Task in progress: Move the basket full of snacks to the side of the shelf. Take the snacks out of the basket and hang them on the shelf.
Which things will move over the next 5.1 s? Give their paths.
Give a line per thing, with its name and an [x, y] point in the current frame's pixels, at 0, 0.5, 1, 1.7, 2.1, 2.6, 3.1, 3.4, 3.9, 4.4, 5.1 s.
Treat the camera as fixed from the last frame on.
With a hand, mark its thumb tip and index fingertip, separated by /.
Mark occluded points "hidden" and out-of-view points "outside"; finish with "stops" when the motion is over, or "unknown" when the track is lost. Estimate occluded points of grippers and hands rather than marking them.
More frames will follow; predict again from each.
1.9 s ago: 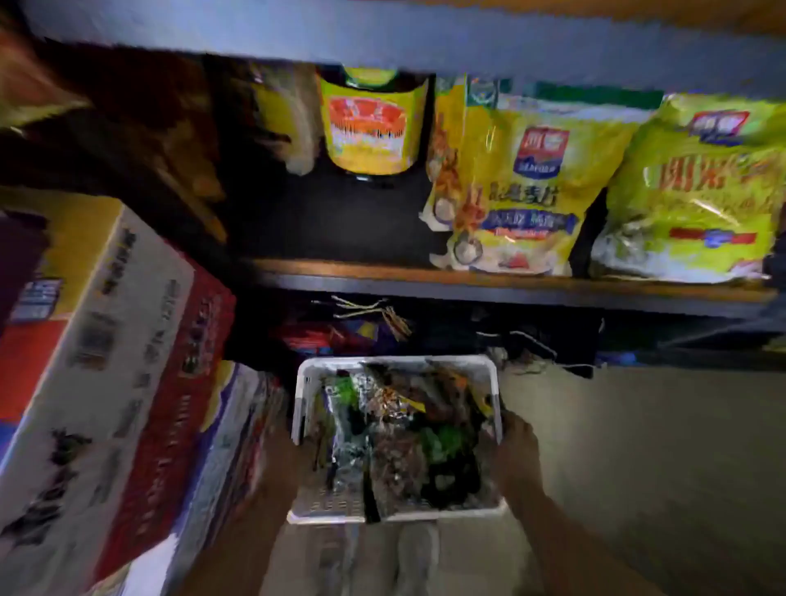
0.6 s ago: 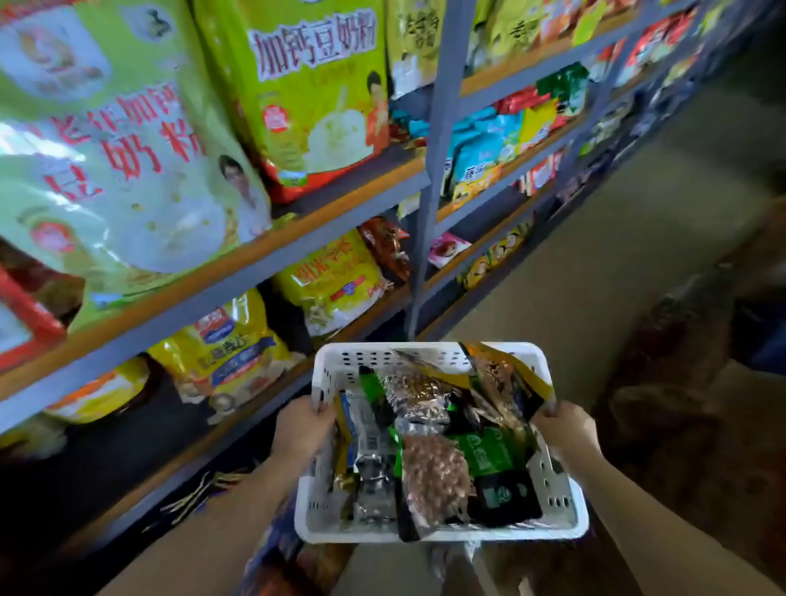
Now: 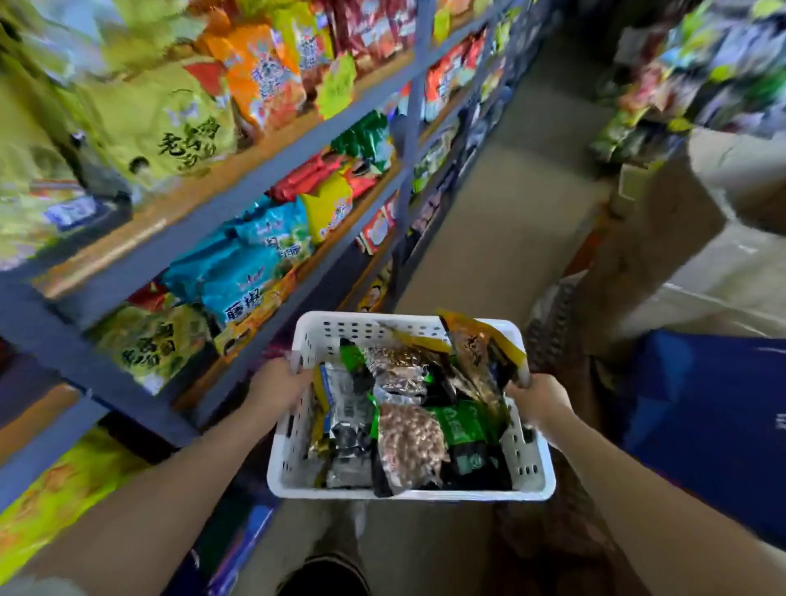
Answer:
white plastic basket: [411, 408] [484, 260] [540, 178] [600, 123] [655, 108] [723, 116] [778, 168] [751, 219] [723, 245] stops
orange peanut packet: [483, 359] [541, 217] [592, 134] [642, 93] [697, 83] [765, 100] outside outside [763, 242] [762, 241] outside
green and black peanut packet: [391, 366] [478, 216] [539, 143] [606, 97] [664, 84] [741, 94] outside [775, 201] [748, 230] [746, 231] [782, 190]
orange peanut packet: [432, 349] [509, 211] [563, 133] [624, 90] [682, 80] [755, 93] outside [785, 204] [778, 210] stops
green and black peanut packet: [427, 442] [487, 262] [551, 171] [606, 113] [659, 96] [722, 101] [781, 154] [753, 207] [726, 235] stops
blue peanut packet: [341, 406] [441, 231] [513, 154] [583, 101] [641, 87] [718, 93] outside [764, 193] [775, 199] [775, 199] hidden
left hand: [310, 370]/[299, 390] [433, 201]/[424, 207] [503, 135]/[501, 137] [584, 82]/[582, 81] [643, 70]/[642, 68] [731, 79]/[725, 78] outside/[785, 132] [766, 186]/[761, 187] [740, 213]/[741, 214] [749, 226]/[737, 227] [771, 181]/[781, 183]
right hand: [504, 386]/[511, 401] [556, 242]/[557, 248] [603, 151]/[603, 149] [648, 110]/[646, 106] [702, 97]/[700, 93] [764, 104]/[756, 103] outside outside/[785, 214] [765, 241]/[771, 246] [767, 233]/[764, 233] outside

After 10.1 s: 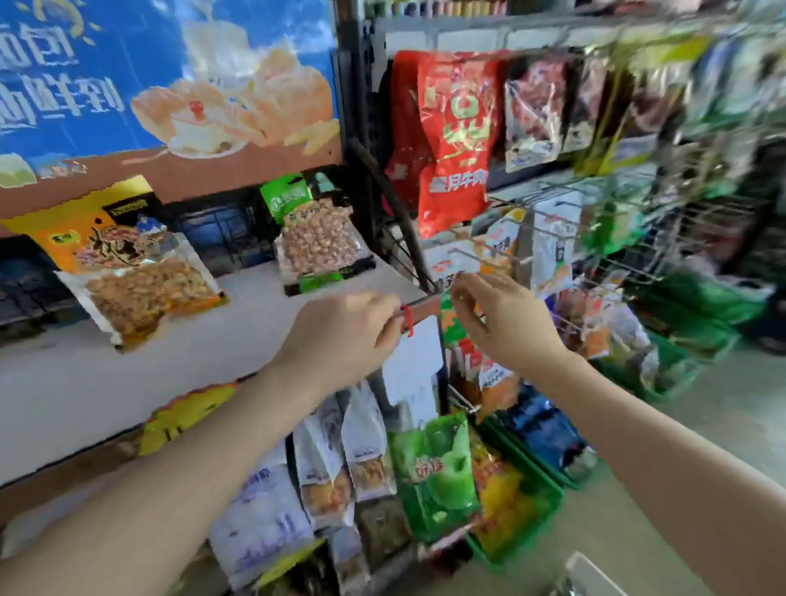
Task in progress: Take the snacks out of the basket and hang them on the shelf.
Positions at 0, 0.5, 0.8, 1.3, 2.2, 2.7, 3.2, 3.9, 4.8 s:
orange peanut packet: hidden outside outside outside outside outside outside [627, 538] [103, 343]
green and black peanut packet: hidden outside outside outside outside outside outside [677, 450] [309, 257]
left hand: [392, 314]/[381, 325] [624, 519]/[608, 516] [607, 582]/[597, 582] outside outside outside outside [594, 522]/[612, 514] [96, 205]/[1, 206]
right hand: [456, 296]/[457, 299] [737, 545]/[737, 552] outside outside outside outside outside [689, 423]/[690, 422] [289, 192]/[266, 189]

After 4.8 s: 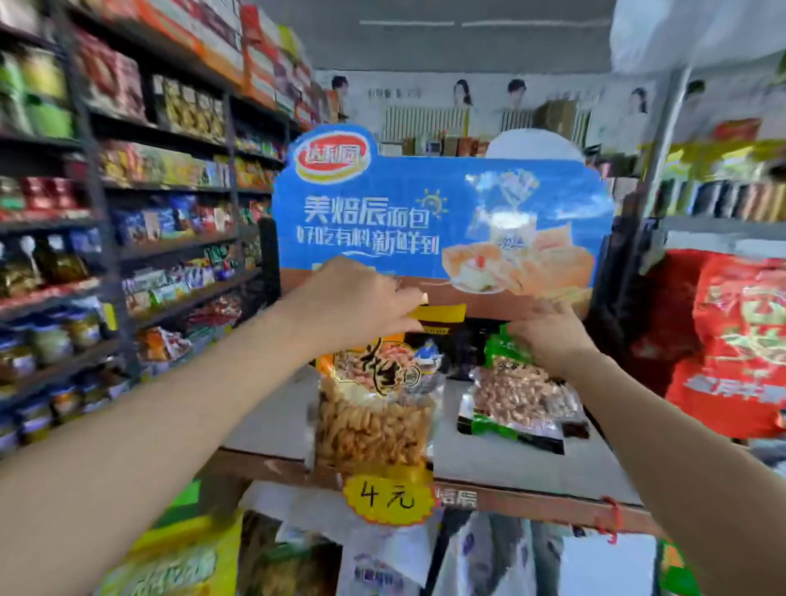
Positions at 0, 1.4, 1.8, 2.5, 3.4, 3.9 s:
left hand: [418, 322]/[380, 310] outside outside outside outside outside
right hand: [524, 336]/[506, 327] outside unknown

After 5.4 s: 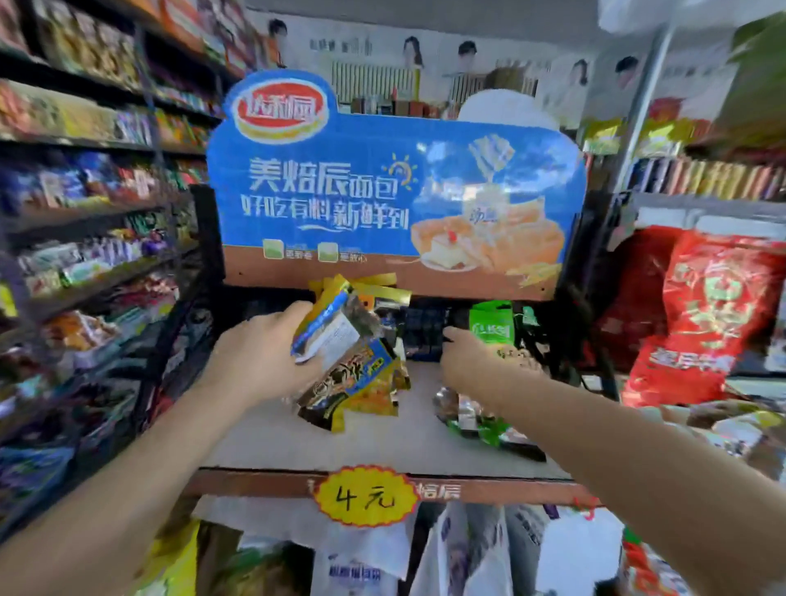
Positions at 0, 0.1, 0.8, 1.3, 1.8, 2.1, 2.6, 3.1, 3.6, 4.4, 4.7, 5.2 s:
blue peanut packet: [343, 353] [334, 358] [269, 348] [283, 321] [258, 306] [248, 304] stops
left hand: [326, 356]/[311, 313] [313, 354]/[296, 321] [229, 398]/[268, 389] [245, 383]/[282, 368] [249, 384]/[265, 369] [311, 377]/[332, 354] outside outside outside outside outside outside

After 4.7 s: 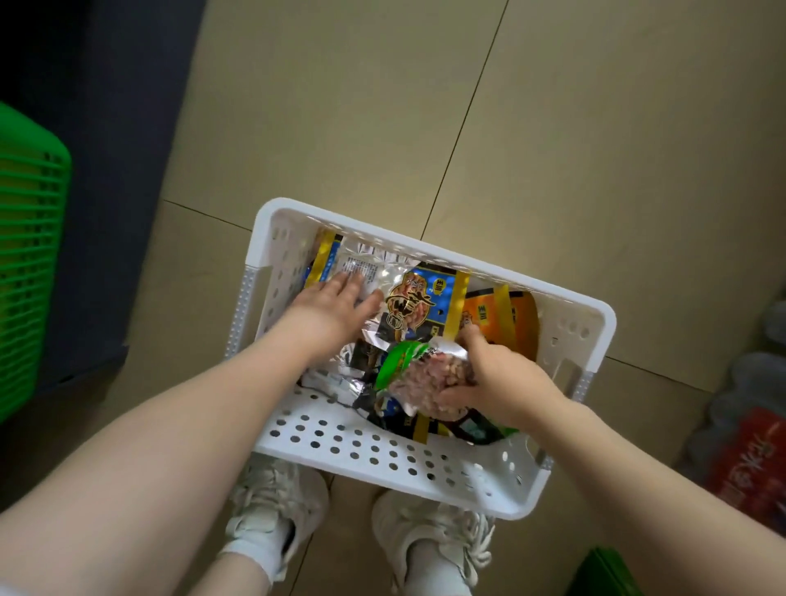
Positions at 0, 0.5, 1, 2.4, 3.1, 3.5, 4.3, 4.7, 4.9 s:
green and black peanut packet: [436, 387] [603, 391] hidden hidden hidden hidden hidden hidden hidden
blue peanut packet: [350, 295] [331, 324] hidden hidden hidden hidden hidden hidden hidden
left hand: [346, 325]/[383, 277] [225, 324]/[291, 289] unknown
right hand: [439, 392]/[454, 338] [571, 317]/[596, 223] unknown

